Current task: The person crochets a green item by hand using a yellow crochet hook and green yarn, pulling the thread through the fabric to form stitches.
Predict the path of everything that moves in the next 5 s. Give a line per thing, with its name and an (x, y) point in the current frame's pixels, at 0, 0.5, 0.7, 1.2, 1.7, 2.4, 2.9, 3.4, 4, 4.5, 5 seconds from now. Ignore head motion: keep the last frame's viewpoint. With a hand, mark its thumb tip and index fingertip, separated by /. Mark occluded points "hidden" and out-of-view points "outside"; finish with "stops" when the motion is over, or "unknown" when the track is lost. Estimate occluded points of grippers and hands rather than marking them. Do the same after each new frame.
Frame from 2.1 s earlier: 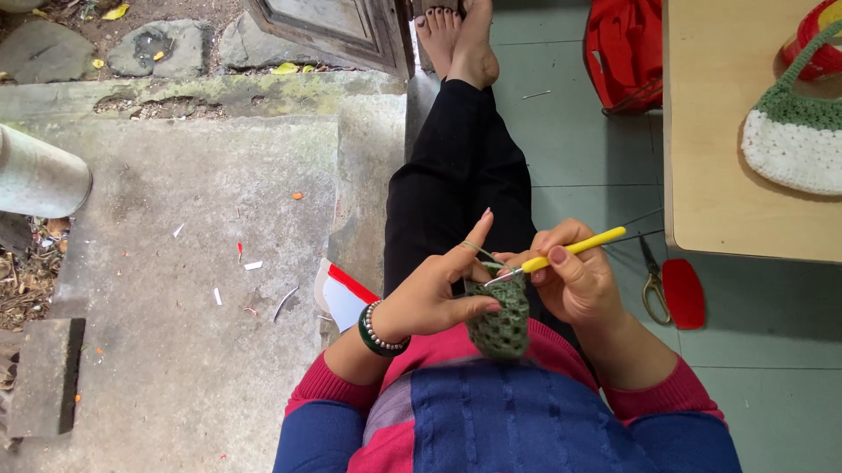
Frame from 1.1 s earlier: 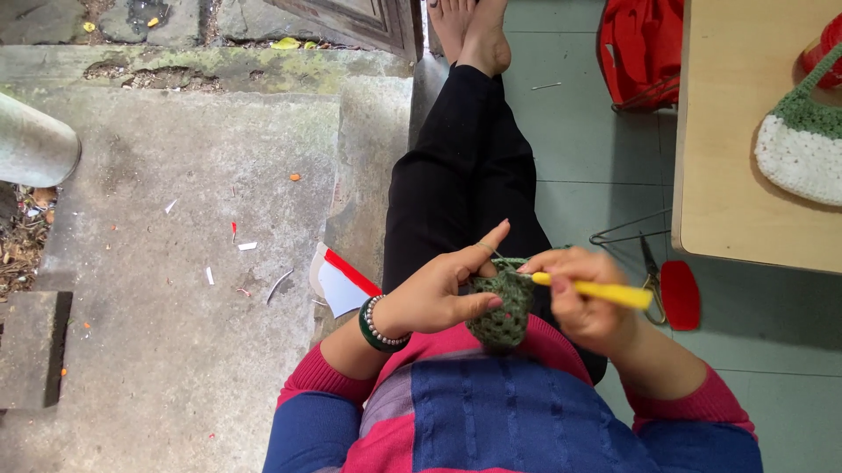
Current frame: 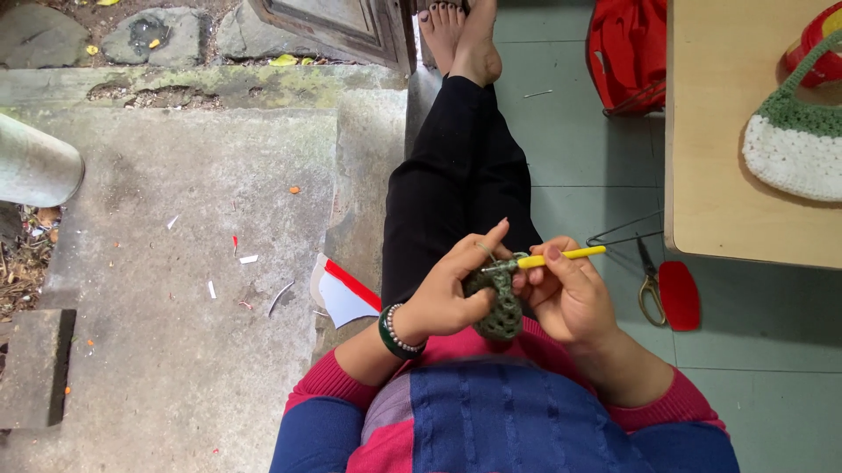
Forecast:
yellow crochet hook: (546, 259) (539, 258) (532, 257) (573, 275) (597, 289) (546, 256) (563, 260) (583, 267) (591, 294) (589, 307) (584, 277)
green crochet piece: (496, 304) (495, 285) (493, 236) (509, 299) (492, 321) (498, 304) (489, 324) (486, 332) (480, 341) (478, 338) (486, 332)
left hand: (493, 289)/(508, 221) (494, 259)/(475, 205) (497, 243)/(470, 212) (501, 268)/(486, 209) (503, 298)/(513, 240) (512, 279)/(497, 203) (506, 293)/(506, 220) (508, 307)/(515, 228) (497, 319)/(521, 248) (491, 323)/(525, 254) (503, 315)/(524, 235)
right hand: (554, 249)/(541, 250) (546, 252)/(535, 245) (542, 251)/(528, 245) (568, 286)/(561, 274) (586, 296)/(575, 288) (557, 248)/(544, 246) (569, 256)/(555, 251) (582, 273)/(569, 265) (583, 305)/(572, 305) (585, 322)/(570, 320) (584, 283)/(571, 277)

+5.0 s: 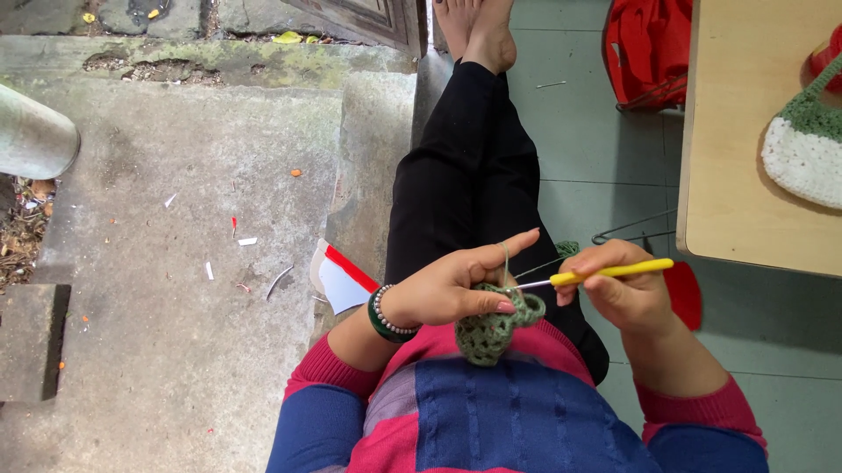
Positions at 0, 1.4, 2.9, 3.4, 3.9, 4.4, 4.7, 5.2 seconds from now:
yellow crochet hook: (592, 275) (595, 283) (596, 297) (594, 287) (582, 286) (590, 278) stops
left hand: (509, 310)/(533, 230) (512, 316)/(535, 233) (507, 322)/(546, 248) (505, 315)/(529, 230) (510, 303)/(521, 217) (512, 307)/(530, 223) (511, 313)/(536, 231) (510, 310)/(537, 230)
right hand: (592, 280)/(579, 273) (597, 295)/(587, 294) (605, 311)/(579, 315) (590, 306)/(581, 301) (574, 299)/(568, 293) (589, 289)/(582, 282) stops

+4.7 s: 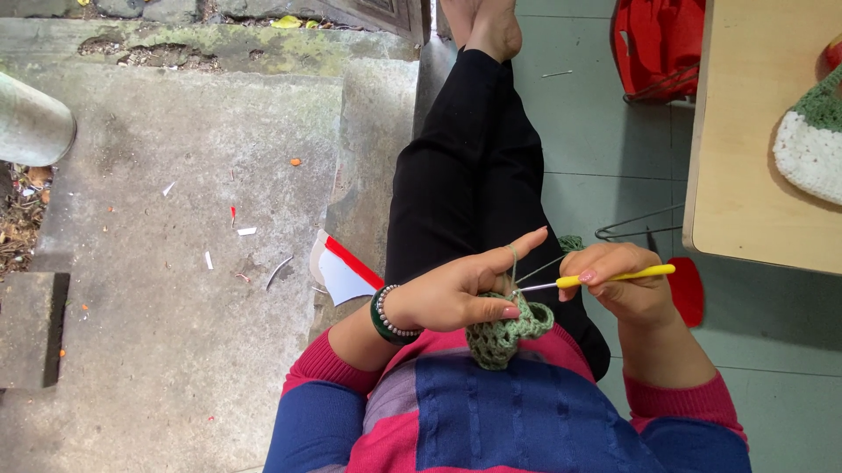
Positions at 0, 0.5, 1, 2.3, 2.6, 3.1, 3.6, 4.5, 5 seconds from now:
yellow crochet hook: (595, 279) (591, 277) (599, 285) (549, 241) (518, 257) (552, 211) (490, 177) (487, 201) (487, 201)
green crochet piece: (501, 331) (500, 332) (493, 331) (498, 267) (484, 307) (546, 267) (469, 241) (467, 251) (458, 244)
left hand: (513, 312)/(539, 228) (512, 309)/(541, 227) (504, 316)/(534, 234) (518, 269)/(513, 202) (497, 234)/(506, 200) (449, 271)/(446, 269) (447, 213)/(442, 195) (478, 262)/(476, 221) (461, 260)/(459, 232)
right hand: (594, 289)/(586, 285) (593, 285)/(583, 287) (603, 293)/(590, 297) (554, 230)/(537, 239) (516, 249)/(502, 263) (542, 215)/(542, 224) (484, 171)/(490, 168) (466, 277)/(489, 221) (503, 212)/(502, 184)

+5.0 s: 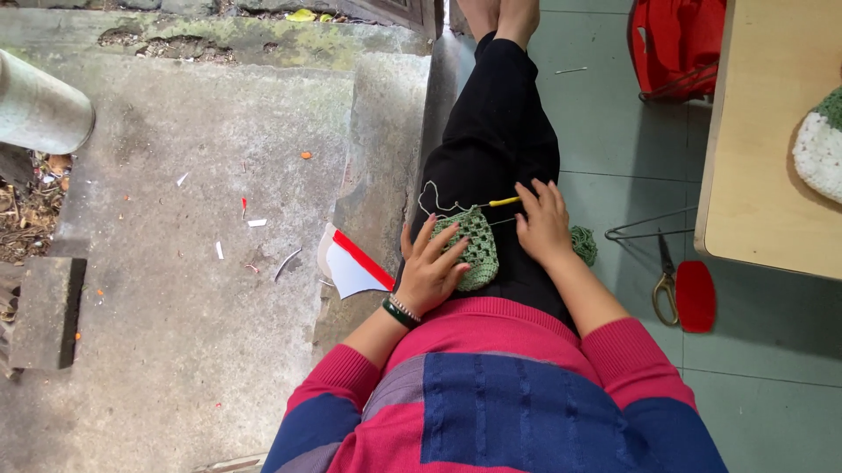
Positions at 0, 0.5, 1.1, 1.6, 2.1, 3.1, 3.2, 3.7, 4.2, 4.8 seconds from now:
yellow crochet hook: (500, 202) (483, 196) (491, 202) (492, 206) (490, 203) (494, 204) (494, 204) (495, 204) (504, 220) (533, 227)
green crochet piece: (470, 248) (466, 232) (462, 231) (459, 236) (459, 236) (459, 231) (457, 234) (464, 236) (468, 244) (493, 224)
left hand: (472, 265)/(471, 237) (456, 243)/(446, 185) (483, 276)/(487, 262) (372, 263)/(344, 258) (356, 234)/(352, 228) (450, 202)/(451, 197) (428, 195)/(443, 190) (425, 168)/(426, 164) (391, 210)/(412, 222) (416, 205)/(416, 200)
right hand: (517, 215)/(517, 186) (495, 208)/(494, 202) (491, 220)/(499, 196) (497, 223)/(502, 203) (491, 219)/(496, 199) (451, 264)/(445, 235) (470, 247)/(463, 226) (500, 219)/(506, 207) (481, 237)/(483, 228) (517, 232)/(523, 224)

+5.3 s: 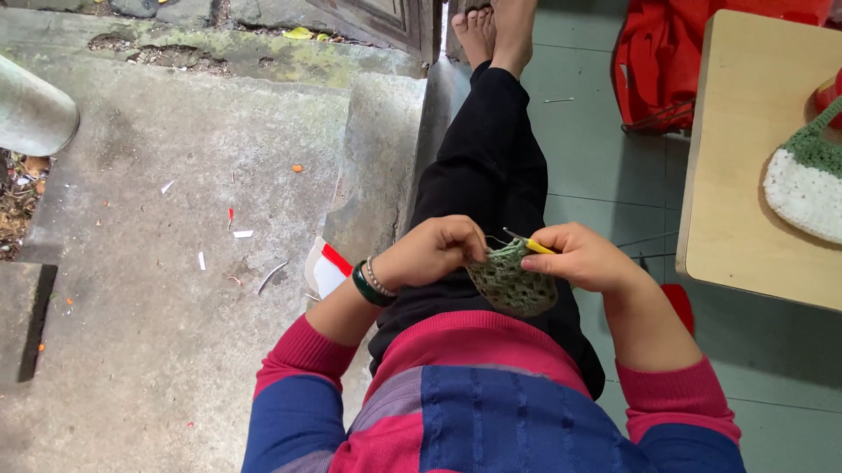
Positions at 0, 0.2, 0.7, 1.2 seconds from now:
green crochet piece: (513, 279) (510, 279) (513, 273) (505, 260)
left hand: (461, 252)/(480, 259) (458, 248)/(472, 256) (489, 242)/(486, 240) (464, 242)/(470, 244)
right hand: (521, 265)/(539, 277) (517, 264)/(543, 275) (514, 268)/(533, 270) (507, 260)/(519, 263)

